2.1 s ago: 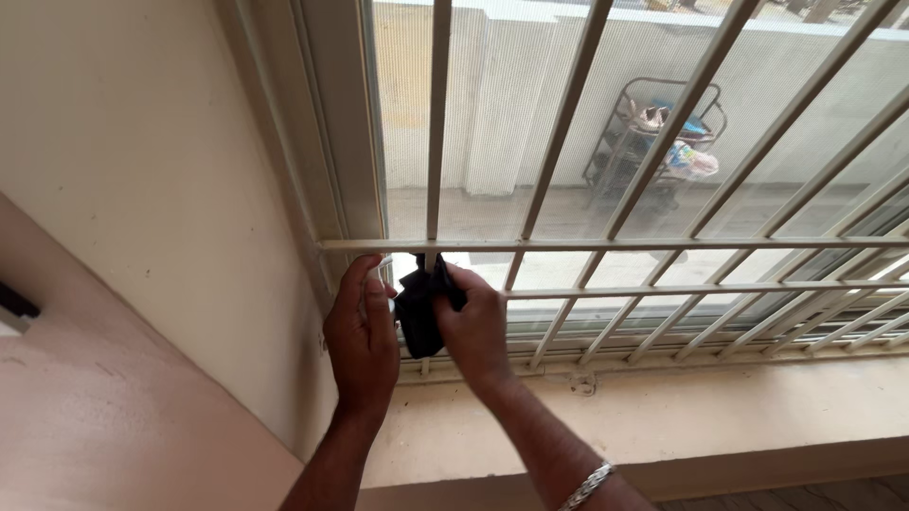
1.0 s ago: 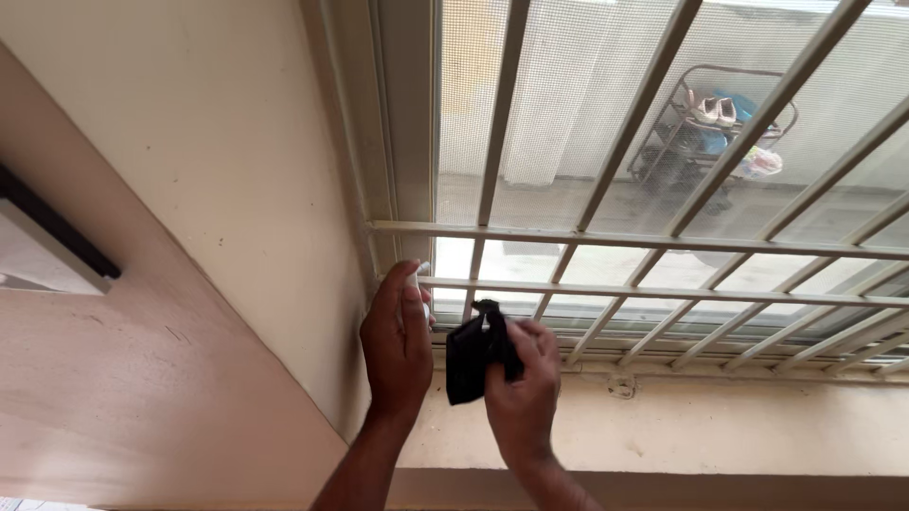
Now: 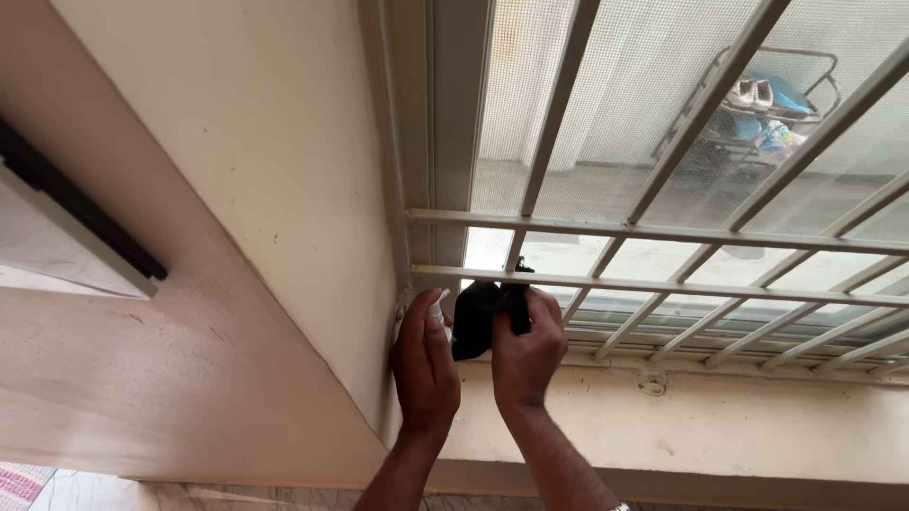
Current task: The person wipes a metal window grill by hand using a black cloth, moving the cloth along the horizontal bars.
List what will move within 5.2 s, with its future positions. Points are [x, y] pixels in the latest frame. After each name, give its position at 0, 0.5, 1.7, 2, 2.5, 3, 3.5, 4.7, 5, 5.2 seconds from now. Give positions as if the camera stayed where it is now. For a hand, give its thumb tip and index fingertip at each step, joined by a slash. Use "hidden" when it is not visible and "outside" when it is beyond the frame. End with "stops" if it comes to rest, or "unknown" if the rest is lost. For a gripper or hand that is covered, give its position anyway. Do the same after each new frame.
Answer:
black cloth: [486, 312] [480, 363] [483, 346] [483, 349] [484, 361] [488, 323] [559, 347] [542, 347] [554, 325] [554, 324]
small white spray bottle: [442, 317] [447, 316] [456, 316] [453, 314] [457, 315] [458, 313] [490, 315] hidden hidden hidden
left hand: [433, 320]/[439, 292] [436, 315]/[442, 290] [446, 315]/[454, 291] [443, 313]/[453, 289] [451, 315]/[457, 291] [450, 313]/[458, 287] [490, 338]/[494, 312] [531, 318]/[534, 296] stops
right hand: [501, 302]/[515, 288] [494, 354]/[499, 329] [486, 323]/[493, 309] [497, 323]/[504, 304] [504, 352]/[508, 340] [489, 317]/[492, 307] [571, 336]/[590, 330] [546, 345]/[545, 340] [557, 316]/[564, 303] [560, 315]/[560, 304]

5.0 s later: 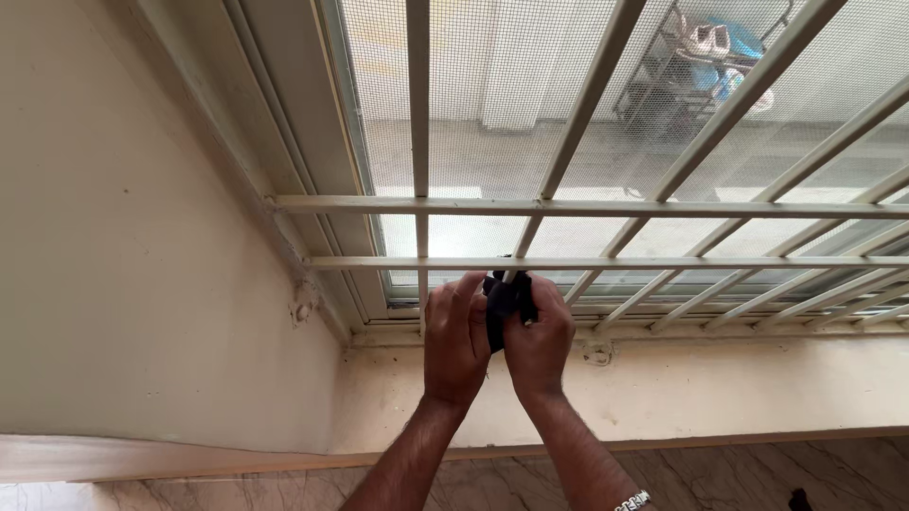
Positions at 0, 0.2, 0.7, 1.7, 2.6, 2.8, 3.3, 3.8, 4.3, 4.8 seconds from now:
black cloth: [504, 301] [504, 300] [502, 311] [509, 323] [555, 300] [533, 306] [541, 306] [541, 312] [545, 308] [548, 289]
left hand: [481, 300]/[483, 270] [481, 304]/[484, 273] [477, 304]/[473, 274] [491, 295]/[487, 271] [509, 310]/[505, 284] [519, 293]/[517, 267] [527, 286]/[525, 261] [529, 278]/[526, 256] stops
right hand: [507, 291]/[513, 277] [510, 289]/[510, 278] [513, 285]/[513, 278] [504, 313]/[508, 294] [570, 287]/[580, 280] [533, 286]/[538, 284] [538, 296]/[544, 291] [539, 304]/[544, 290] [541, 312]/[551, 294] [555, 275]/[559, 267]

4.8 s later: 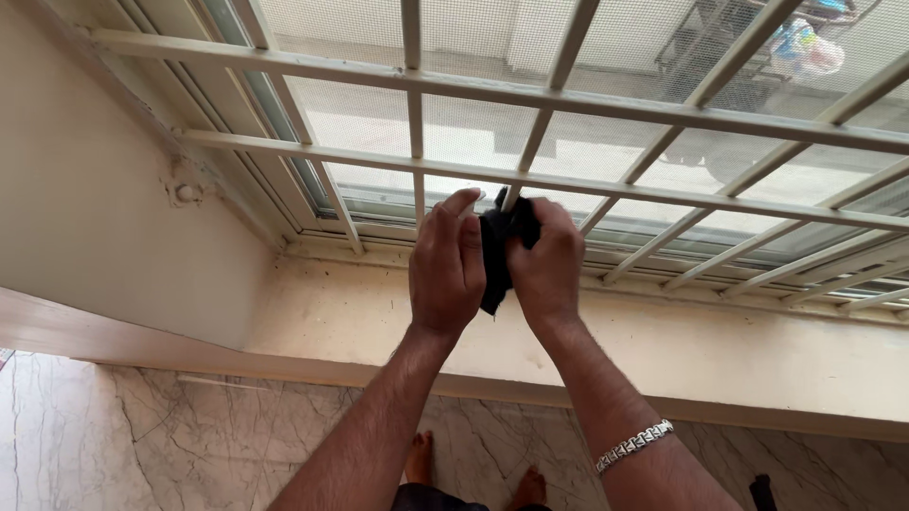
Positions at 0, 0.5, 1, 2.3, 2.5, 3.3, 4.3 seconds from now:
black cloth: [503, 241] [564, 258] [572, 252] [557, 266] [549, 275] [618, 296] [657, 258]
small white spray bottle: [476, 204] [524, 224] [545, 220] hidden hidden [584, 235] [667, 221]
left hand: [469, 220]/[470, 194] [521, 237]/[522, 210] [538, 234]/[540, 207] [538, 241]/[539, 214] [538, 239]/[539, 213] [581, 246]/[583, 219] [661, 233]/[661, 208]
right hand: [513, 227]/[519, 219] [579, 242]/[598, 224] [584, 233]/[597, 220] [555, 252]/[573, 250] [547, 264]/[558, 257] [632, 276]/[651, 268] [673, 236]/[674, 222]

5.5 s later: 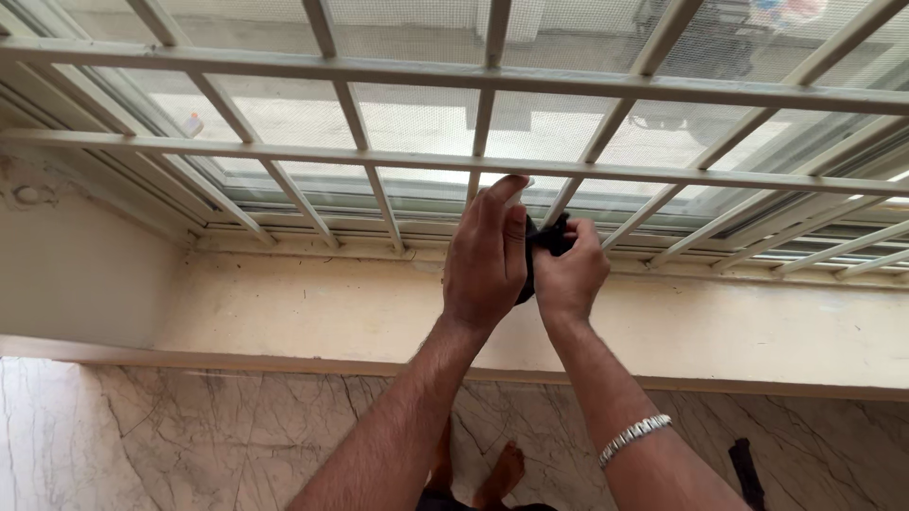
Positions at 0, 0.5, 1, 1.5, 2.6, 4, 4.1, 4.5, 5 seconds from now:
black cloth: [541, 246] [671, 245] [632, 244] [620, 259] [645, 224] [744, 215] [735, 213] [679, 253] [713, 246]
small white spray bottle: [523, 193] [583, 193] [644, 193] hidden [623, 193] [745, 196] [739, 194] [729, 194] [758, 206]
left hand: [519, 206]/[520, 179] [614, 213]/[619, 183] [638, 205]/[639, 178] [635, 200]/[633, 171] [621, 206]/[619, 178] [745, 203]/[739, 178] [739, 202]/[731, 178] [729, 202]/[726, 177] [758, 209]/[757, 186]
right hand: [538, 234]/[558, 229] [690, 221]/[711, 208] [631, 221]/[632, 203] [620, 236]/[622, 213] [669, 228]/[654, 189] [754, 194]/[756, 175] [743, 192]/[750, 177] [685, 241]/[693, 219] [723, 222]/[730, 200]

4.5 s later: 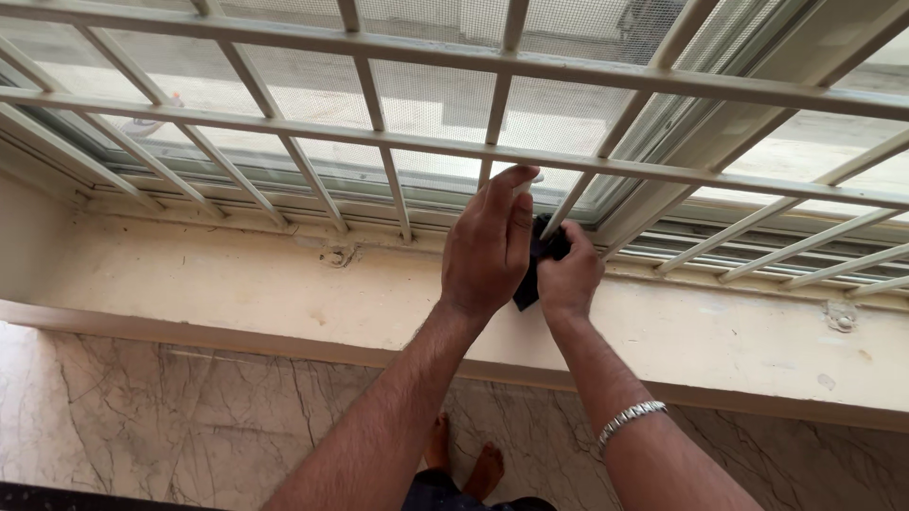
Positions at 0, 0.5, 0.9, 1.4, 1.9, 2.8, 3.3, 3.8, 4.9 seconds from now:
black cloth: [540, 255] [554, 248] [693, 288] [605, 291] [656, 266] [643, 238] [635, 251] [621, 264] [647, 278]
small white spray bottle: [527, 189] [540, 200] [620, 223] [630, 219] [633, 209] [633, 209] [649, 188] [654, 182] [708, 215]
left hand: [523, 196]/[527, 172] [537, 203]/[541, 181] [613, 229]/[620, 204] [625, 228]/[631, 201] [629, 218]/[632, 191] [627, 216]/[633, 190] [638, 195]/[648, 166] [653, 190]/[658, 161] [695, 227]/[709, 193]
right hand: [546, 244]/[554, 223] [563, 224]/[572, 204] [701, 265]/[714, 255] [619, 274]/[613, 248] [662, 233]/[688, 221] [638, 225]/[667, 224] [628, 242]/[650, 241] [613, 259]/[635, 253] [655, 257]/[665, 247]

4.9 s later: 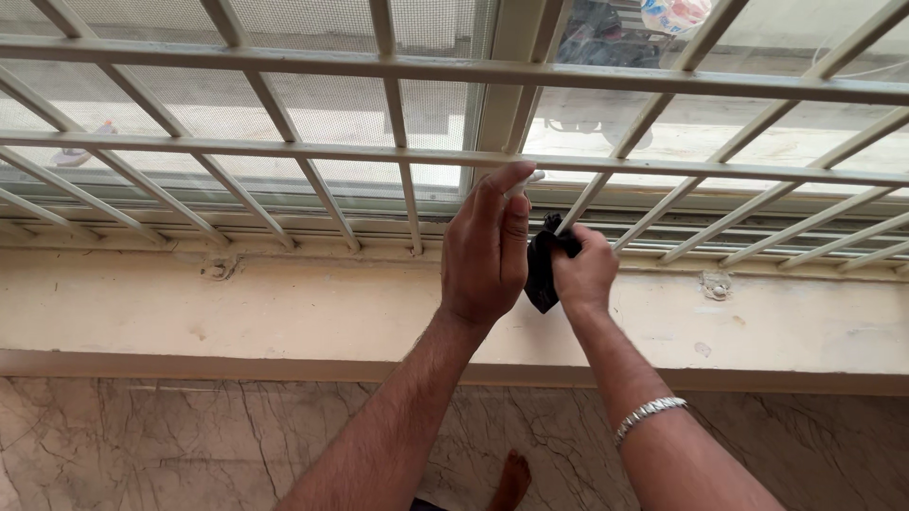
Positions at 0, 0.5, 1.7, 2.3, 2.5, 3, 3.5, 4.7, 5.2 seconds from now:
black cloth: [545, 260] [553, 273] [646, 230] [643, 240] [623, 281] [612, 267] [724, 267] [725, 238] [706, 250]
small white spray bottle: [527, 185] [537, 189] [672, 194] [651, 223] [652, 225] [664, 205] [737, 205] [750, 206] [776, 206]
left hand: [518, 198]/[524, 163] [526, 203]/[538, 172] [671, 203]/[682, 166] [666, 226]/[655, 210] [680, 228]/[654, 208] [676, 213]/[656, 192] [744, 216]/[740, 195] [762, 210]/[750, 188] [787, 208]/[773, 186]
right hand: [550, 238]/[560, 228] [550, 250]/[551, 235] [649, 210]/[659, 207] [663, 227]/[671, 203] [632, 255]/[629, 229] [622, 256]/[622, 234] [738, 246]/[742, 230] [737, 214]/[738, 198] [716, 234]/[715, 219]

